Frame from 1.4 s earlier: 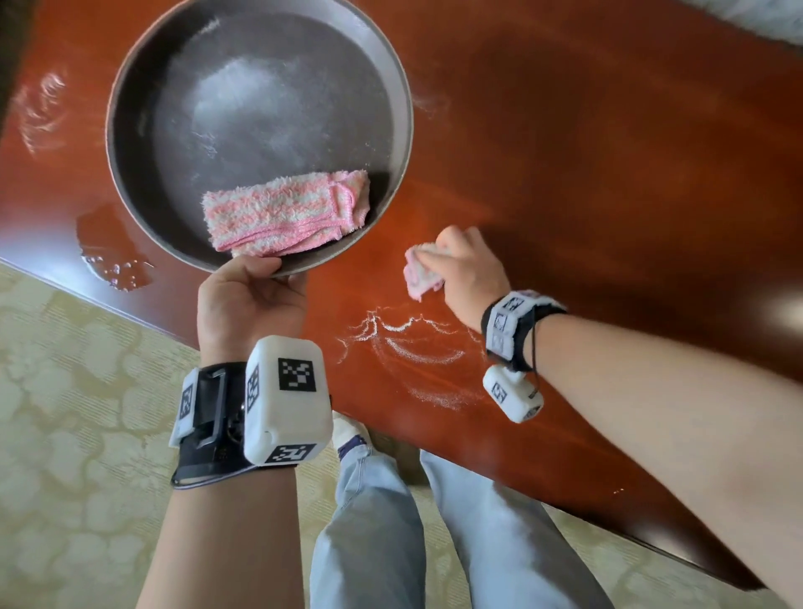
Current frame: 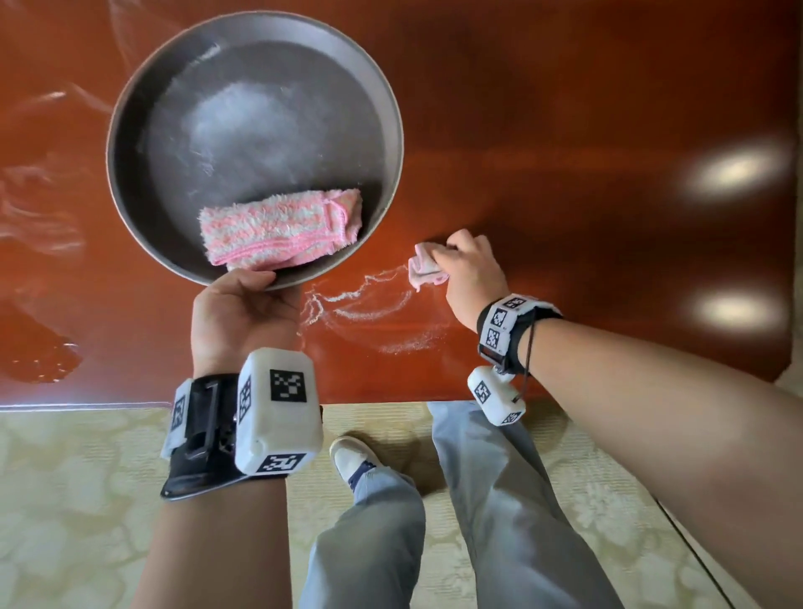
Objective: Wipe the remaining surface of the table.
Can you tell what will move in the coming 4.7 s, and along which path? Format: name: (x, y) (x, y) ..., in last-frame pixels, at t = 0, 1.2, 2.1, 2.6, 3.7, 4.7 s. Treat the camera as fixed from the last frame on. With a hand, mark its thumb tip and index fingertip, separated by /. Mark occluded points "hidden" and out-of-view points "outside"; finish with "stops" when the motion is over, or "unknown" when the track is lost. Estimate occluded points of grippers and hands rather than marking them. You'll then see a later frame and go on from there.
round dark tray: (255, 149) (253, 215) (269, 184) (211, 186) (93, 277) (62, 443)
folded pink striped towel: (281, 230) (264, 285) (282, 254) (234, 262) (160, 335) (140, 470)
crumpled pale pink cloth: (428, 265) (400, 309) (480, 263) (368, 271) (336, 246) (253, 296)
left hand: (281, 283)/(264, 267) (249, 333)/(242, 318) (269, 304)/(264, 285) (230, 315)/(219, 297) (180, 388)/(146, 389) (171, 514)/(135, 529)
right hand: (459, 269)/(428, 256) (399, 346)/(420, 304) (476, 302)/(492, 254) (386, 298)/(380, 260) (361, 264)/(338, 242) (266, 275)/(238, 285)

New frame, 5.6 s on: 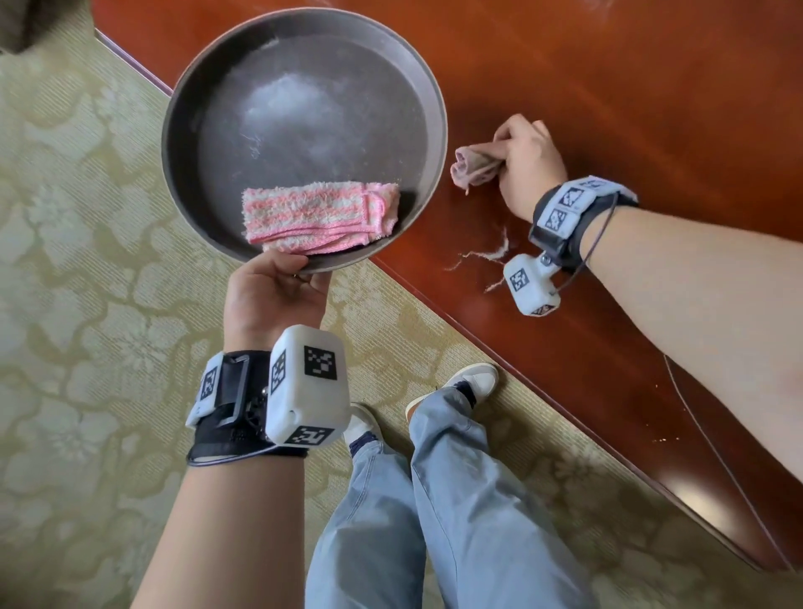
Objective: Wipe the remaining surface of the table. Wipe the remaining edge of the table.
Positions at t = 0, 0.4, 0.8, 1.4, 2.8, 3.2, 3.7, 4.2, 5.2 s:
round dark tray: (305, 139) (334, 139) (333, 156) (305, 190) (333, 415) (371, 378) (401, 335) (401, 340) (392, 345)
folded pink striped towel: (320, 216) (343, 215) (340, 235) (316, 267) (345, 465) (371, 415) (390, 364) (389, 368) (382, 373)
crumpled pale pink cloth: (476, 166) (472, 261) (527, 223) (542, 275) (486, 320) (488, 290) (534, 236) (533, 217) (467, 232)
left hand: (306, 268)/(283, 249) (327, 267)/(307, 244) (324, 283)/(303, 266) (297, 316)/(279, 293) (337, 500)/(326, 490) (355, 439)/(352, 438) (368, 382)/(363, 376) (366, 387)/(356, 373) (358, 389)/(349, 381)
right hand: (510, 161)/(485, 154) (495, 259)/(471, 260) (548, 235)/(534, 210) (541, 305)/(561, 262) (491, 337)/(479, 335) (489, 297)/(481, 304) (548, 238)/(545, 260) (551, 235)/(544, 224) (494, 253)/(480, 236)

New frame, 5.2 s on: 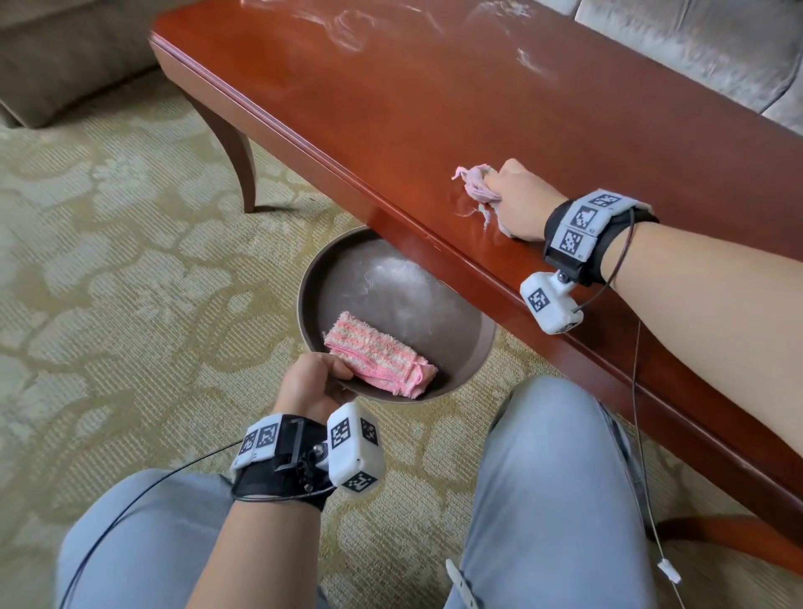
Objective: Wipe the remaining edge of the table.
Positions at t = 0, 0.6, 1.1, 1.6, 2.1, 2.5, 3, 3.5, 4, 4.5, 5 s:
round dark tray: (397, 311) (397, 317) (398, 319) (404, 317) (411, 317) (408, 316) (407, 320) (412, 324) (409, 323) (403, 323) (400, 321)
folded pink striped towel: (379, 355) (380, 359) (380, 362) (388, 360) (396, 358) (390, 358) (390, 363) (396, 365) (394, 364) (388, 363) (386, 359)
crumpled pale pink cloth: (479, 186) (457, 201) (417, 224) (484, 199) (550, 214) (495, 189) (427, 206) (546, 200) (561, 226) (446, 221) (482, 239)
left hand: (343, 382)/(333, 367) (345, 390)/(336, 374) (347, 389)/(340, 372) (352, 388)/(340, 374) (361, 384)/(351, 371) (356, 384)/(347, 368) (358, 390)/(354, 373) (362, 392)/(354, 378) (360, 389)/(353, 374) (353, 388)/(344, 374) (354, 384)/(347, 370)
right hand: (508, 204)/(491, 194) (471, 216)/(476, 223) (443, 244)/(433, 235) (510, 216)/(490, 228) (568, 249)/(563, 233) (516, 211)/(508, 206) (463, 219)/(445, 200) (570, 231)/(547, 230) (583, 260)/(581, 246) (470, 247)/(461, 231) (499, 268)/(486, 272)

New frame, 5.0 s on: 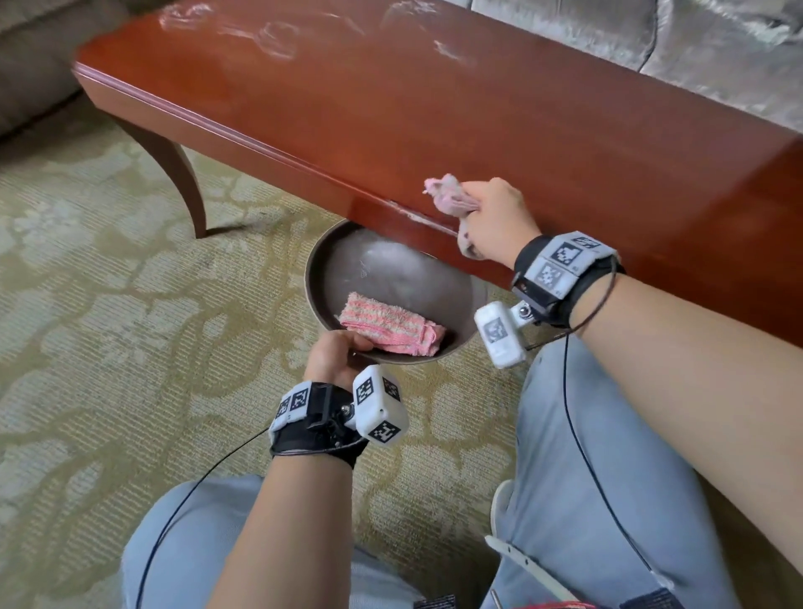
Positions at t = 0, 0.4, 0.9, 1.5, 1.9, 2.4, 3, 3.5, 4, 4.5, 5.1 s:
round dark tray: (397, 289) (394, 291) (395, 291) (391, 282) (390, 280) (394, 281) (389, 281) (388, 278) (390, 278) (377, 274) (385, 273)
folded pink striped towel: (391, 325) (392, 327) (392, 328) (388, 320) (386, 317) (389, 318) (388, 317) (388, 314) (387, 315) (376, 311) (383, 310)
crumpled pale pink cloth: (453, 200) (468, 242) (452, 245) (418, 231) (401, 225) (403, 223) (383, 213) (393, 223) (394, 258) (359, 209) (397, 226)
left hand: (367, 356)/(359, 343) (371, 360)/(357, 345) (370, 358)/(357, 345) (366, 350)/(355, 337) (363, 346)/(353, 333) (368, 346)/(355, 332) (367, 348)/(355, 335) (366, 344)/(354, 331) (367, 343)/(357, 329) (357, 340)/(347, 326) (363, 343)/(352, 328)
right hand: (472, 222)/(463, 228) (498, 252)/(472, 243) (483, 248)/(462, 239) (453, 235)/(429, 223) (434, 226)/(409, 215) (431, 218)/(403, 215) (418, 211)/(392, 199) (424, 214)/(415, 216) (423, 242)/(393, 247) (383, 208)/(369, 192) (422, 216)/(418, 219)

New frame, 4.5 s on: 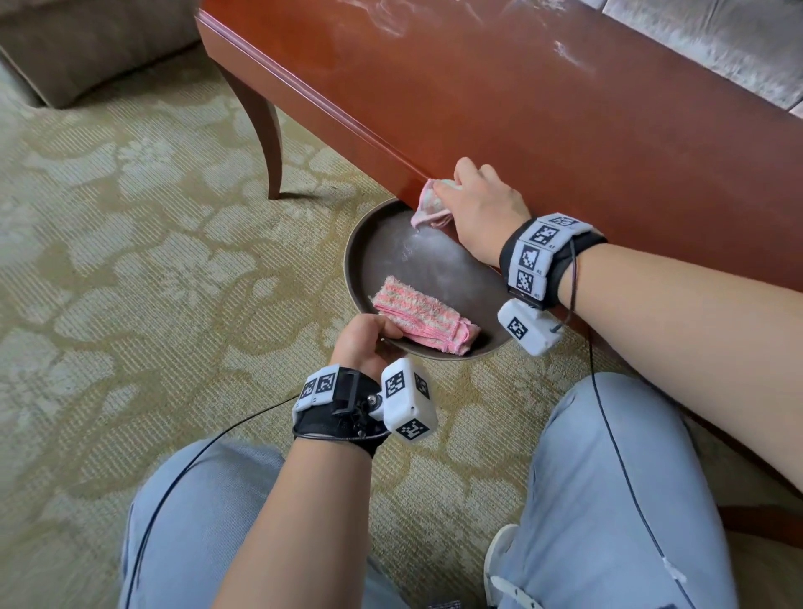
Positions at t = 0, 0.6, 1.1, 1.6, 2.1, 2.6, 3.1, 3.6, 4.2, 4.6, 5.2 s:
round dark tray: (434, 278) (443, 279) (442, 284) (440, 282) (441, 279) (440, 286) (440, 288) (437, 285) (443, 285) stops
folded pink striped towel: (424, 315) (431, 317) (430, 323) (427, 321) (427, 316) (430, 325) (428, 328) (427, 325) (431, 325) stops
crumpled pale pink cloth: (433, 205) (469, 231) (539, 216) (533, 259) (489, 244) (445, 174) (433, 182) (419, 191) (491, 248) (474, 217) (412, 200)
left hand: (397, 341)/(390, 323) (402, 345)/(394, 327) (402, 351)/(398, 336) (397, 345)/(391, 329) (396, 342)/(391, 323) (398, 352)/(393, 333) stops
right hand: (458, 210)/(447, 190) (498, 227)/(493, 229) (565, 247)/(544, 221) (561, 276)/(549, 259) (518, 248)/(508, 246) (474, 179)/(439, 173) (438, 171)/(427, 182) (428, 196)/(427, 190) (505, 255)/(503, 258) (482, 206)/(466, 218) (419, 185)/(417, 179)

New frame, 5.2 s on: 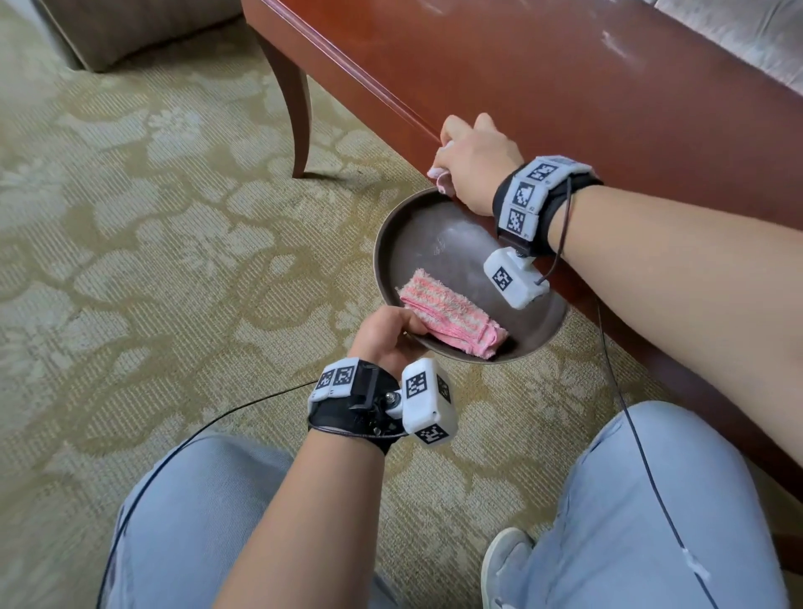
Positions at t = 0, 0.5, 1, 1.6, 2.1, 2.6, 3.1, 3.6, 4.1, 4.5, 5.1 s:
round dark tray: (470, 272) (473, 276) (488, 287) (484, 279) (482, 281) (478, 281) (478, 283) (495, 286) (511, 287) (503, 279) (483, 258)
folded pink striped towel: (452, 314) (455, 318) (470, 325) (464, 317) (458, 317) (457, 319) (457, 323) (475, 323) (488, 319) (480, 313) (462, 294)
crumpled pale pink cloth: (443, 178) (539, 260) (619, 286) (567, 264) (472, 201) (491, 257) (494, 222) (563, 215) (702, 272) (594, 207) (603, 150)
left hand: (418, 337)/(416, 316) (423, 343)/(419, 324) (438, 349)/(433, 331) (427, 337)/(427, 318) (422, 339)/(423, 323) (419, 344)/(417, 328) (420, 344)/(417, 327) (439, 346)/(429, 329) (453, 338)/(449, 318) (440, 333)/(436, 314) (435, 314)/(424, 297)
right hand: (452, 162)/(451, 156) (545, 248)/(535, 259) (620, 296)/(613, 278) (588, 273)/(573, 259) (491, 194)/(485, 202) (507, 254)/(489, 259) (505, 230)/(501, 230) (589, 213)/(554, 204) (714, 280)/(711, 273) (604, 225)/(589, 215) (597, 166)/(598, 170)

